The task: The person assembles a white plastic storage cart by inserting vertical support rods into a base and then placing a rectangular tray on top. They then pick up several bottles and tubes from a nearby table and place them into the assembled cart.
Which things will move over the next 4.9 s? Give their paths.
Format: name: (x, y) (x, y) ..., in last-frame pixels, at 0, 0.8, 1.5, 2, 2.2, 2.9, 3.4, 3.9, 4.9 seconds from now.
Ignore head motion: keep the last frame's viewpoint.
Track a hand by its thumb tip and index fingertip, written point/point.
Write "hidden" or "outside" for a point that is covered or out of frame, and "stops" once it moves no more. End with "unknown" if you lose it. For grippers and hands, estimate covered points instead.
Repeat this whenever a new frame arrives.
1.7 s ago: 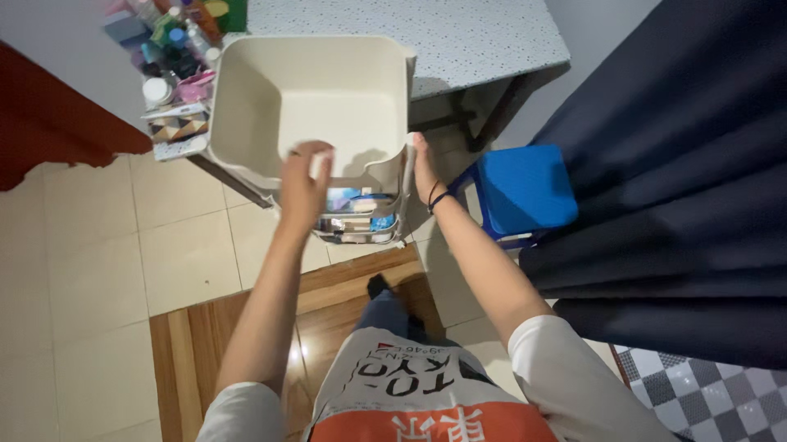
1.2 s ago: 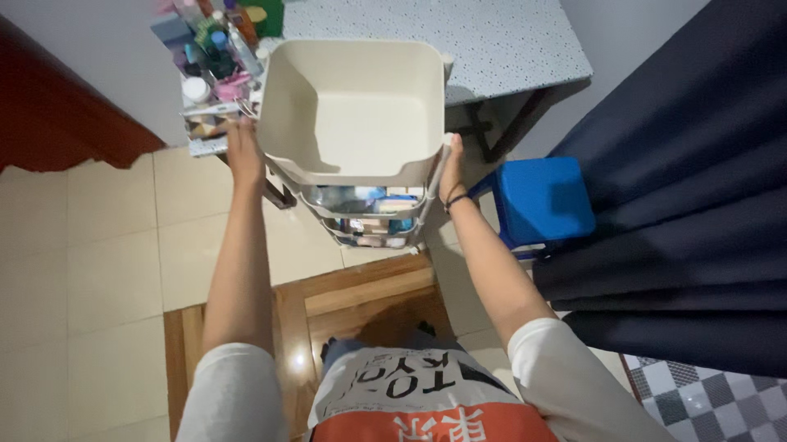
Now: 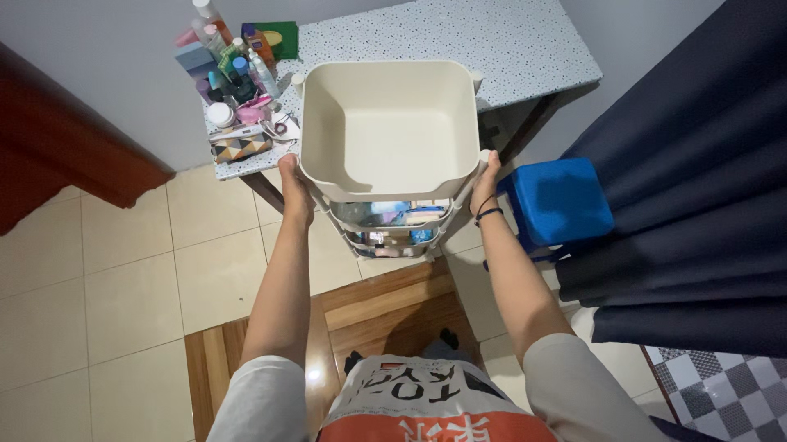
white plastic tiered storage cart: (391, 155) (402, 155) (409, 149) (406, 150) (402, 154) (399, 154) (406, 152) (412, 145) (449, 128)
left hand: (288, 159)/(302, 148) (307, 152)/(312, 155) (288, 95)/(302, 101) (310, 80)/(340, 88) (303, 83)/(343, 93) (302, 81)/(337, 92) (310, 79)/(333, 96) (321, 69)/(334, 88) (308, 93)/(322, 105)
right hand: (496, 154)/(475, 149) (507, 139)/(500, 138) (521, 92)/(503, 98) (499, 83)/(468, 87) (497, 90)/(466, 91) (495, 91)/(461, 94) (504, 93)/(472, 94) (512, 97)/(499, 105) (482, 81)/(488, 70)

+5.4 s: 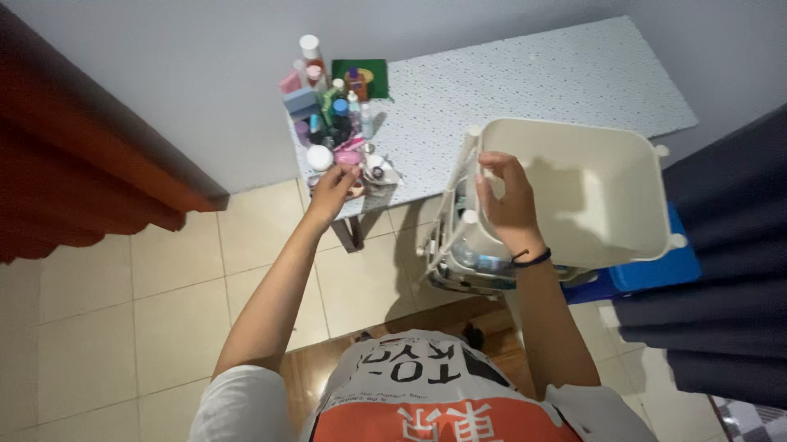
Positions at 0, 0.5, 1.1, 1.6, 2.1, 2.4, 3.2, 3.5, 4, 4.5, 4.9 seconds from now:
tall orange bottle with white cap: (314, 58) (314, 58) (314, 58) (314, 58) (314, 58) (314, 58) (321, 37) (328, 43) (328, 42) (321, 20) outside
left hand: (355, 172)/(359, 177) (325, 184)/(328, 181) (313, 170)/(318, 169) (332, 164)/(335, 166) (335, 141)/(340, 141) (316, 103)/(323, 106) (319, 39)/(312, 17) (327, 46)/(330, 17) (326, 45)/(326, 18) (316, 17)/outside outside
right hand: (476, 177)/(482, 159) (386, 205)/(389, 191) (377, 198)/(382, 187) (374, 193)/(381, 178) (379, 177)/(386, 162) (374, 148)/(381, 133) (363, 99)/(372, 82) (367, 101)/(375, 86) (372, 105)/(381, 93) stops

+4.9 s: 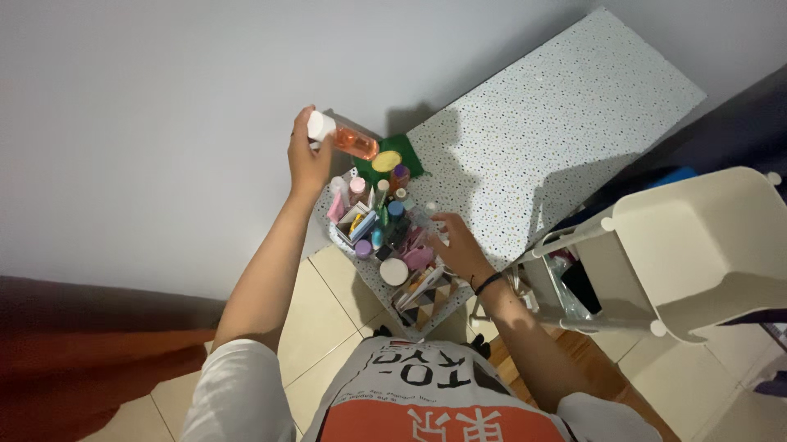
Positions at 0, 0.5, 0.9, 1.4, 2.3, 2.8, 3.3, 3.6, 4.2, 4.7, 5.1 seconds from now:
tall orange bottle with white cap: (344, 138) (388, 162) (453, 186) (557, 223) (663, 236) (673, 237) (630, 231) (634, 234) (672, 244) (658, 245) (654, 245)
left hand: (329, 134)/(311, 107) (373, 133)/(359, 108) (436, 149)/(434, 142) (506, 177)/(508, 172) (599, 209)/(600, 174) (624, 213)/(617, 183) (581, 196)/(585, 184) (585, 197)/(584, 189) (585, 207)/(581, 202) (584, 215)/(580, 208) (581, 217)/(578, 210)
right hand: (430, 237)/(432, 218) (451, 242)/(454, 223) (504, 272)/(506, 247) (630, 299)/(623, 279) (612, 256)/(645, 214) (597, 245)/(620, 213) (590, 242)/(594, 209) (585, 243)/(583, 216) (596, 249)/(599, 208) (582, 251)/(583, 211) (576, 248)/(579, 214)

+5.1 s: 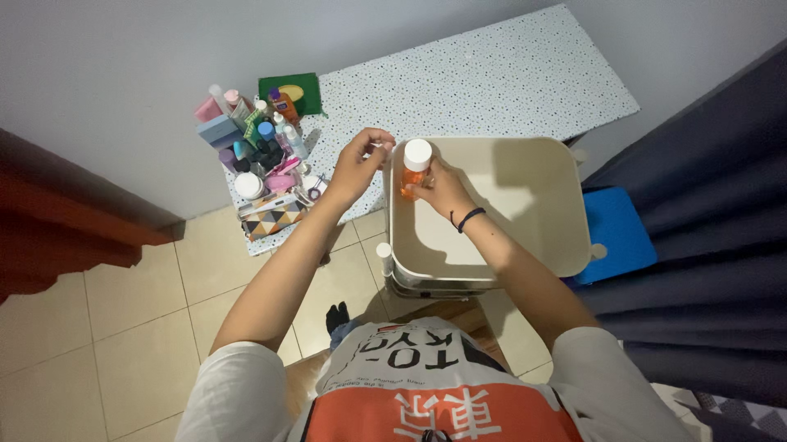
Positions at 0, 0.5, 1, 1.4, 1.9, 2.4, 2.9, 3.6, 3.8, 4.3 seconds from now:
orange face wash bottle with purple cap: (283, 106) (283, 106) (283, 106) (283, 106) (283, 106) (283, 106) (283, 106) (283, 106) (283, 106) (302, 124)
left hand: (388, 147)/(392, 142) (380, 150)/(380, 141) (368, 168)/(363, 157) (353, 177)/(350, 169) (283, 161)/(284, 157) (226, 161)/(230, 157) (216, 163)/(219, 158) (213, 123)/(216, 121) (212, 113)/(215, 109) (209, 100)/(213, 99)
right hand: (408, 189)/(421, 159) (429, 181)/(443, 137) (440, 166)/(442, 134) (421, 170)/(428, 139) (321, 184)/(324, 158) (294, 191)/(302, 174) (290, 188)/(297, 174) (302, 140)/(305, 121) (298, 130)/(301, 109) (308, 126)/(309, 106)

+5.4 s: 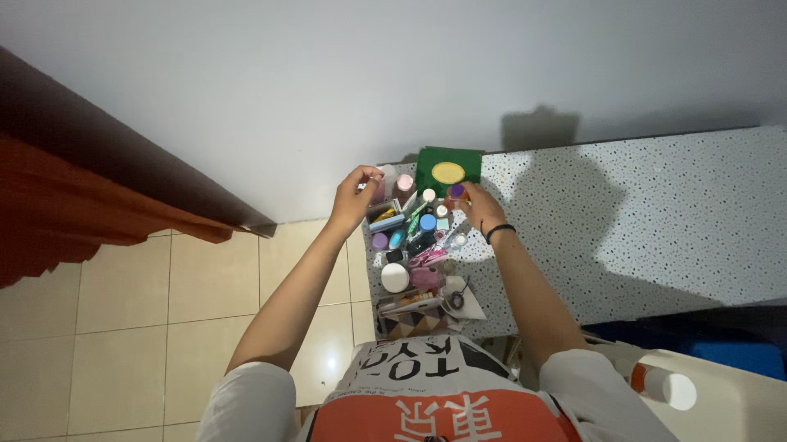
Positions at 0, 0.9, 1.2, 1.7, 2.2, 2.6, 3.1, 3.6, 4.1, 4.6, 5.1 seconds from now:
orange face wash bottle with purple cap: (455, 198) (473, 180) (466, 193) (457, 247) (492, 276) (549, 302) (677, 353) (651, 356) (629, 349) (631, 328) (629, 319)
left hand: (378, 177)/(380, 177) (371, 199)/(373, 197) (368, 216)/(370, 213) (386, 248)/(390, 246) (428, 256)/(432, 252) (474, 258)/(476, 253) (543, 272)/(545, 267) (562, 270)/(564, 269) (558, 274)/(559, 272) (548, 276)/(550, 274) (548, 278)/(550, 274)
right hand: (458, 202)/(460, 186) (475, 181)/(486, 168) (472, 193)/(482, 181) (460, 245)/(466, 229) (497, 264)/(495, 251) (562, 291)/(555, 269) (675, 349)/(683, 321) (652, 364)/(659, 334) (633, 352)/(634, 332) (638, 330)/(639, 310) (634, 319)/(640, 302)

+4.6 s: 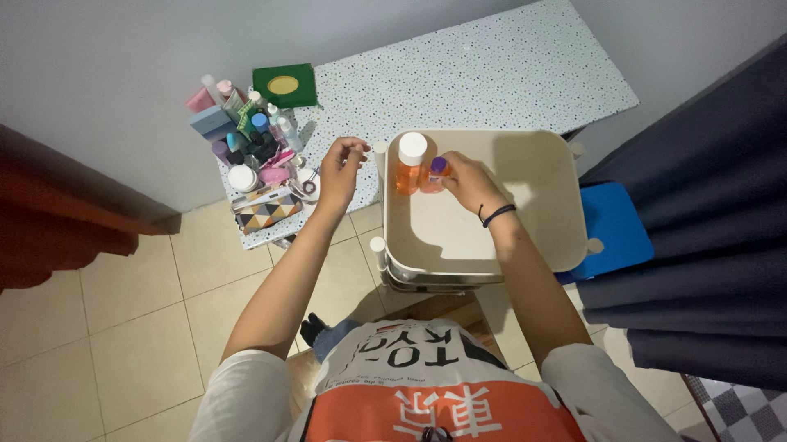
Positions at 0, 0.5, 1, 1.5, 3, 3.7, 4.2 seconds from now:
left hand: (359, 147)/(363, 146) (360, 148)/(363, 146) (361, 148)/(365, 148) (361, 150)/(365, 150) (297, 148)/(302, 146) (239, 144)/(244, 143) (209, 149)/(215, 147)
right hand: (442, 177)/(442, 161) (438, 169)/(440, 154) (439, 164)/(444, 145) (442, 168)/(446, 145) (352, 127)/(354, 107) (289, 140)/(294, 121) (272, 151)/(273, 136)

